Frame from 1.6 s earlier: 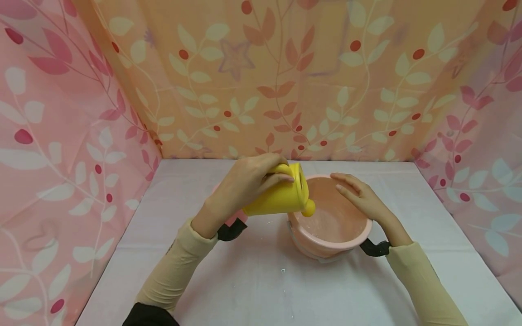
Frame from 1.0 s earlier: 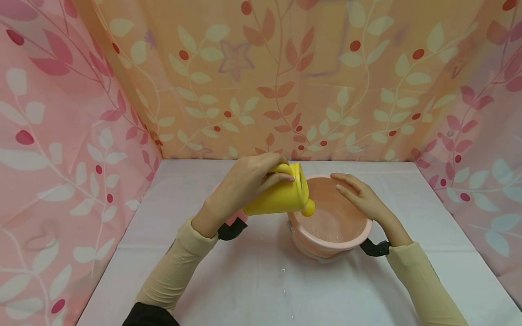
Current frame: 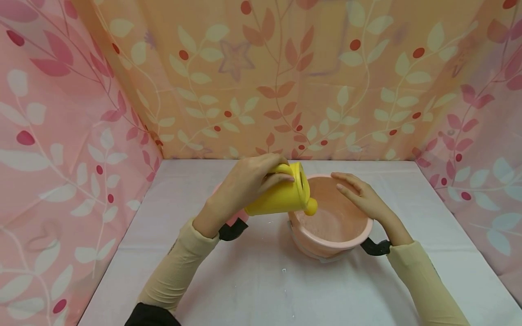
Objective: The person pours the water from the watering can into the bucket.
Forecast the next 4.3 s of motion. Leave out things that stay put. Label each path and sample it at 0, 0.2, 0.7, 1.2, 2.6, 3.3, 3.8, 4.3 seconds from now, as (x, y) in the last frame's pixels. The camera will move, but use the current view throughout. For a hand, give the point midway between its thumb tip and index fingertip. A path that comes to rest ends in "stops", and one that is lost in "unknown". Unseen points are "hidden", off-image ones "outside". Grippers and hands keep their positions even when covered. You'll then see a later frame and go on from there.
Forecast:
yellow watering can: (279, 196) (279, 196) (278, 197) (275, 196) (268, 197) stops
left hand: (288, 178) (288, 178) (286, 180) (278, 181) (260, 184) (257, 186) (251, 190) (246, 190)

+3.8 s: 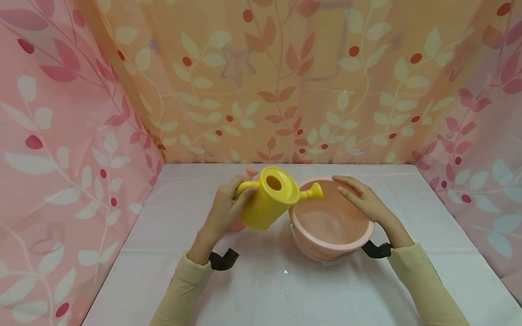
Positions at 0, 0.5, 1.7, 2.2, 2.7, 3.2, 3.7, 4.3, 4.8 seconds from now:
yellow watering can: (268, 200) (266, 200) (237, 182) (216, 174) (197, 169) (183, 170) (178, 177) (181, 183) (181, 187)
left hand: (253, 191) (248, 192) (209, 180) (186, 176) (169, 177) (160, 181) (157, 188) (161, 193) (161, 194)

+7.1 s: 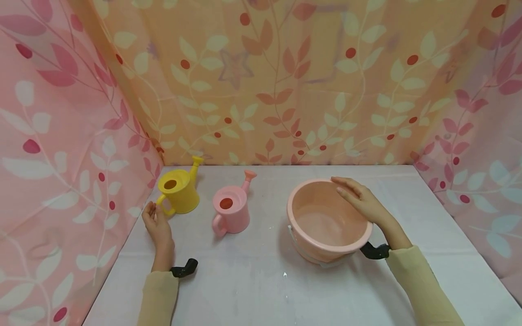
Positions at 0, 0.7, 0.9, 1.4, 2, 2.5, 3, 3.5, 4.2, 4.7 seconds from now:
left hand: (150, 204) (165, 207) (174, 208) (193, 209) (211, 214) (219, 218) (219, 218) (217, 218) (215, 218) (211, 217)

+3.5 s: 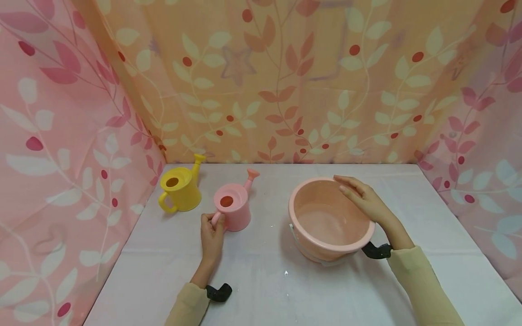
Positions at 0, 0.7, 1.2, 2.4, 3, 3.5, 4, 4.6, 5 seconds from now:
pink watering can: (232, 206) (231, 207) (229, 208) (226, 205) (231, 205) (240, 206) (252, 208) (261, 209) (262, 208)
left hand: (219, 217) (216, 216) (212, 215) (203, 210) (204, 209) (214, 206) (226, 208) (235, 207) (237, 205)

